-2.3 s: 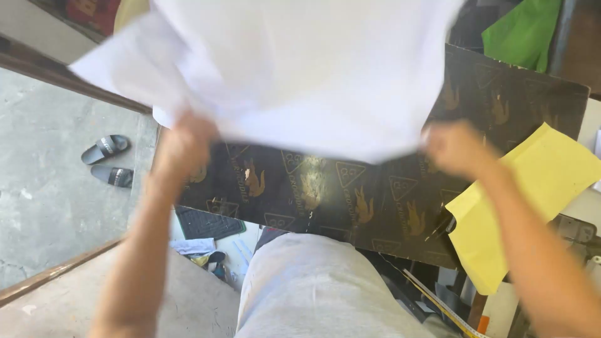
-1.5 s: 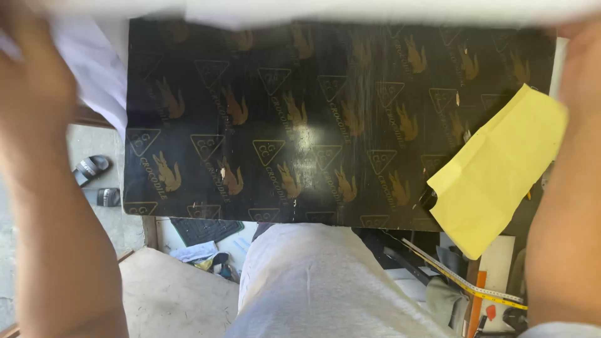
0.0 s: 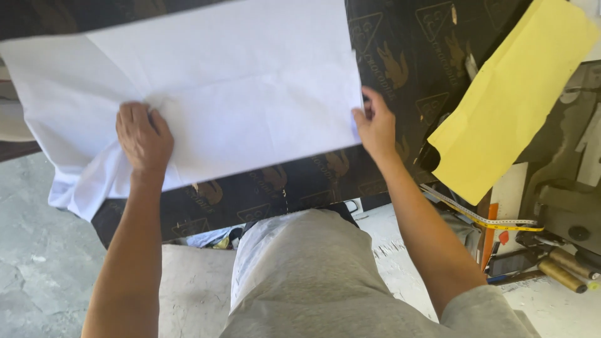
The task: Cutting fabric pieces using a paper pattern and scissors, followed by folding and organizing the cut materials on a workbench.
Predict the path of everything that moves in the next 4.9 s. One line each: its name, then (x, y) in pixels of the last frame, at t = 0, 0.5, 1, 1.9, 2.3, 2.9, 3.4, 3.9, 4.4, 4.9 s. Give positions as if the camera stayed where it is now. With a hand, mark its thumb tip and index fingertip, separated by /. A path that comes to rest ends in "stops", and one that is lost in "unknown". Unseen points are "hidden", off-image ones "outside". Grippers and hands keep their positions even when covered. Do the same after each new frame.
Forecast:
white fabric sheet: (193, 103) (192, 114) (212, 112) (234, 127) (226, 127) (235, 114) (226, 113) (223, 122) (208, 123) (208, 123)
yellow paper pattern: (515, 94) (515, 94) (515, 94) (515, 94) (515, 94) (515, 94) (515, 94) (515, 94) (538, 101) (567, 172)
left hand: (152, 112)/(149, 112) (146, 125)/(142, 124) (285, 151)/(278, 126) (15, 217)/(11, 203) (300, 146)/(292, 122) (169, 151)/(165, 152) (235, 141)/(233, 120) (250, 184)/(242, 162) (309, 176)/(308, 156) (409, 157)/(395, 134)
right hand: (354, 114)/(361, 92) (356, 127)/(364, 113) (294, 132)/(301, 102) (323, 137)/(333, 107) (325, 129)/(335, 99) (329, 127)/(341, 94) (320, 135)/(333, 104) (331, 165)/(338, 141) (452, 182)/(467, 164) outside

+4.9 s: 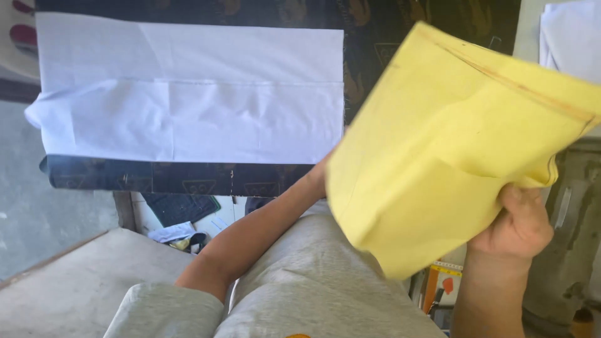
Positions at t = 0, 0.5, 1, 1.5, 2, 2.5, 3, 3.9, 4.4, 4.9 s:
white fabric sheet: (188, 94) (188, 94) (188, 94) (188, 94) (188, 94) (188, 94) (188, 94) (188, 94) (208, 85) (205, 76)
yellow paper pattern: (446, 146) (284, 122) (271, 133) (287, 113) (284, 107) (285, 102) (291, 114) (453, 124) (491, 127) (491, 127)
left hand: (331, 129)/(333, 121) (217, 140)/(184, 130) (215, 150)/(185, 142) (212, 155)/(201, 151) (211, 155)/(203, 156) (243, 83)/(241, 60) (252, 87)/(255, 91) (302, 97)/(305, 91) (286, 85)/(283, 87) (286, 78)/(283, 82)
right hand: (498, 184)/(505, 136) (399, 115)/(403, 106) (353, 156)/(367, 148) (378, 115)/(383, 114) (319, 108)/(322, 84) (259, 115)/(262, 92) (262, 122)/(266, 103) (539, 134)/(550, 124) (354, 94)/(352, 80) (317, 82)/(319, 82)

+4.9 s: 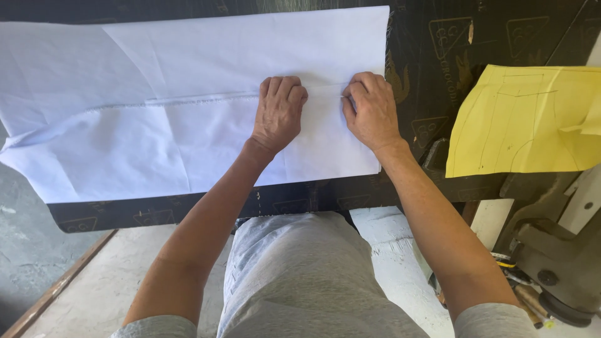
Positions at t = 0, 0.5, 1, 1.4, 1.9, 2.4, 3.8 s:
white fabric sheet: (202, 103) (198, 104) (191, 103) (193, 112) (191, 117) (176, 116) outside
left hand: (305, 95)/(301, 99) (306, 98)/(300, 98) (304, 100)/(304, 98) (302, 131)/(307, 121) (156, 164)/(148, 157) (120, 161)/(111, 165) outside
right hand: (344, 96)/(348, 97) (345, 95)/(347, 93) (336, 104)/(337, 98) (339, 145)/(340, 129) (373, 171)/(380, 157) (374, 172)/(383, 170) outside

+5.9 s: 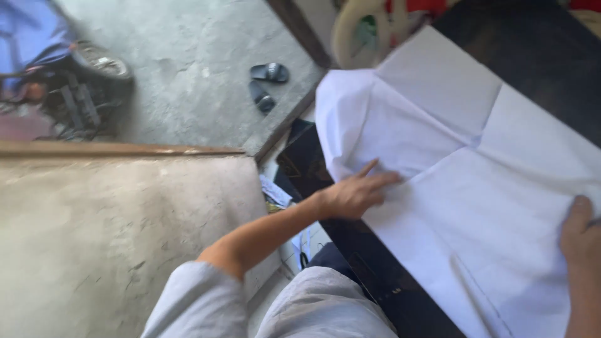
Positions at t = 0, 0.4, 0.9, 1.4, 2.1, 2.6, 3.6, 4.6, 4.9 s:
white fabric sheet: (465, 178) (464, 216) (461, 239) (456, 240) (459, 215) (464, 214) (474, 228) (466, 217) (481, 221)
left hand: (381, 201)/(384, 201) (371, 274)/(369, 272) (356, 282)/(350, 281) (375, 264)/(367, 260) (499, 119)/(488, 121) (501, 119)/(493, 122) (385, 271)/(389, 261) (437, 194)/(444, 178) (483, 109)/(480, 69)
right hand: (581, 195)/(587, 227) (486, 265)/(516, 249) outside outside outside outside outside outside outside

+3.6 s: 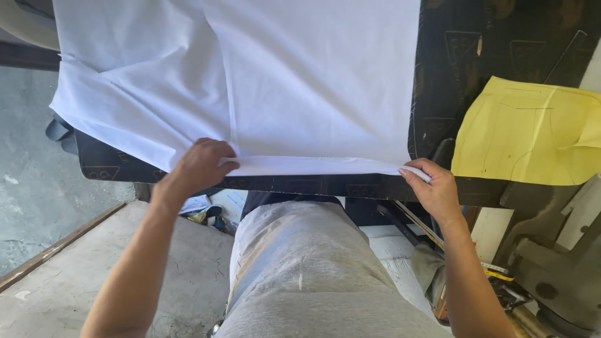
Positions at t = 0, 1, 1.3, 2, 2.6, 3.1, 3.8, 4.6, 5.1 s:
white fabric sheet: (249, 75) (243, 74) (260, 67) (255, 54) (258, 59) (267, 91) (243, 117) (273, 68) (295, 75)
left hand: (236, 167)/(234, 158) (205, 77)/(194, 59) outside outside/(62, 31) (16, 28)/(33, 43) (14, 203)/(4, 202) (259, 167)/(252, 150) outside outside
right hand: (402, 171)/(402, 170) (368, 103)/(373, 82) (354, 27)/outside (375, 33)/outside (375, 30)/outside (385, 36)/(406, 5) (373, 201)/(382, 182) (330, 193)/(333, 175) (334, 183)/(339, 172)

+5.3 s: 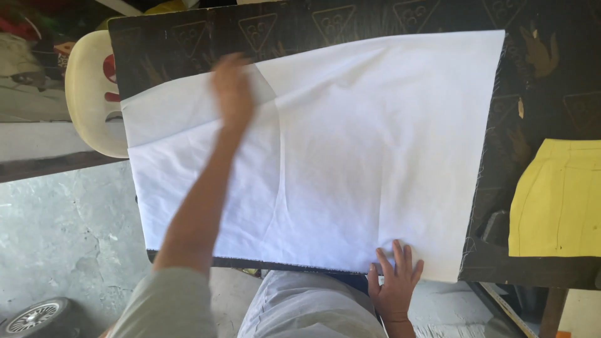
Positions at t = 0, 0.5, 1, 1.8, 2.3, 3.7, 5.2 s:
white fabric sheet: (310, 155) (296, 142) (292, 163) (290, 202) (278, 201) (282, 186) (266, 129)
left hand: (249, 74)/(247, 56) (185, 38)/(186, 31) unknown
right hand: (374, 265)/(378, 252) (372, 266)/(377, 252) (383, 253)/(391, 234) (425, 287)/(436, 260) (446, 292)/(441, 289) (379, 282)/(376, 248) (451, 128)/(450, 132)

